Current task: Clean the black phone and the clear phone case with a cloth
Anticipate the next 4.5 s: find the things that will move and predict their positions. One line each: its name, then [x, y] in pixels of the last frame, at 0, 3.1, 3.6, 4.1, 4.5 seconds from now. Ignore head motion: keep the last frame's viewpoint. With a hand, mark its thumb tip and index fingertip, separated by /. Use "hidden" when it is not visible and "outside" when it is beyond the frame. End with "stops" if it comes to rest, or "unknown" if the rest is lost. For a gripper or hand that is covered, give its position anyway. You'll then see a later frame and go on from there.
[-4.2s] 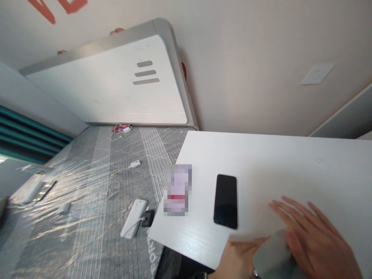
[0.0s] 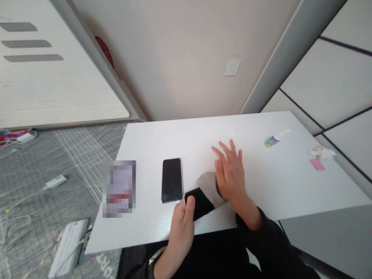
black phone with white back: [201, 202] [186, 208] [191, 216] [184, 212] [195, 218]
gray cleaning cloth: [212, 188] [190, 233] [187, 246] [197, 228] [214, 204]
right hand: [213, 168]/[206, 153] [190, 221]/[185, 177] [193, 230]/[180, 193] [187, 209]/[177, 180] [214, 183]/[202, 183]

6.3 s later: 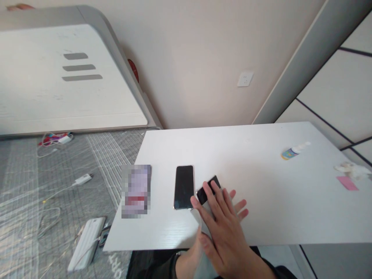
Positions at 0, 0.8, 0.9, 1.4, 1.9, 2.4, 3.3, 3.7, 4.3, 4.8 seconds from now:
black phone with white back: [212, 198] [206, 186] stops
black phone with lilac edge: [184, 187] [184, 187] [184, 187] [178, 186] [194, 186] [220, 169] [217, 185] [218, 184] [213, 171] [215, 173]
gray cleaning cloth: [205, 250] [222, 180] [218, 178] [205, 176] [247, 167] [252, 164] stops
left hand: [226, 203]/[239, 184] [209, 211]/[208, 189] [204, 205]/[193, 180] [181, 199]/[168, 171] [196, 197]/[185, 169] [212, 179]/[219, 155] [215, 197]/[222, 172] [217, 194]/[222, 170] [213, 177]/[211, 157] [217, 180]/[212, 158]
right hand: [199, 223]/[198, 189] [219, 163]/[219, 163] [215, 161]/[216, 162] [205, 159]/[205, 160] [244, 157]/[243, 152] [232, 158]/[226, 162] [235, 182]/[236, 184] [235, 180]/[234, 184] [230, 173]/[222, 170] [230, 178]/[221, 171]

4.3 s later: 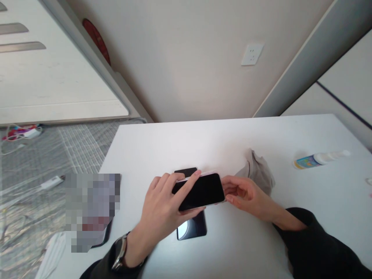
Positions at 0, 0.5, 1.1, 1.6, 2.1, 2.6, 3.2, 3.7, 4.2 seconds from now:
black phone with lilac edge: [199, 192] [202, 194] [212, 211] [173, 191] [196, 187] [191, 186] [173, 185] stops
gray cleaning cloth: [256, 173] [256, 173] [256, 173] [256, 173] [256, 173] [256, 173] [256, 173] [259, 209] [237, 275]
clear phone case: [203, 189] [210, 189] [217, 183] [222, 178] [243, 183] [231, 188] [214, 208] stops
left hand: [200, 198]/[198, 172] [204, 205]/[199, 174] [220, 245]/[207, 182] [190, 231]/[182, 164] [208, 197]/[196, 168] [194, 193]/[192, 171] [221, 250]/[227, 220] [235, 269]/[235, 238] outside

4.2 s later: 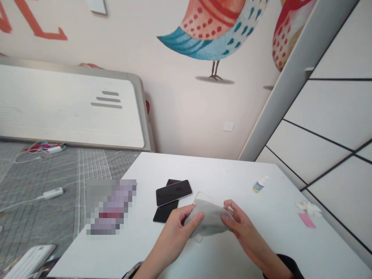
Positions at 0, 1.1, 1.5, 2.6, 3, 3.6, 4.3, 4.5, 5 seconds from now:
gray cleaning cloth: [209, 218] [201, 209] [205, 200] [192, 229] [194, 230] [195, 209] [192, 233] [196, 235] [209, 198]
clear phone case: [202, 211] [202, 211] [202, 211] [199, 215] [200, 216] [199, 218] [200, 214] [201, 216] [202, 217]
right hand: [223, 212]/[225, 213] [209, 219]/[205, 201] [202, 200]/[201, 199] [196, 218]/[190, 219] [194, 225]/[189, 225] [199, 213]/[194, 214] [199, 231]/[191, 237] [208, 228]/[199, 242] [214, 199]/[208, 205]

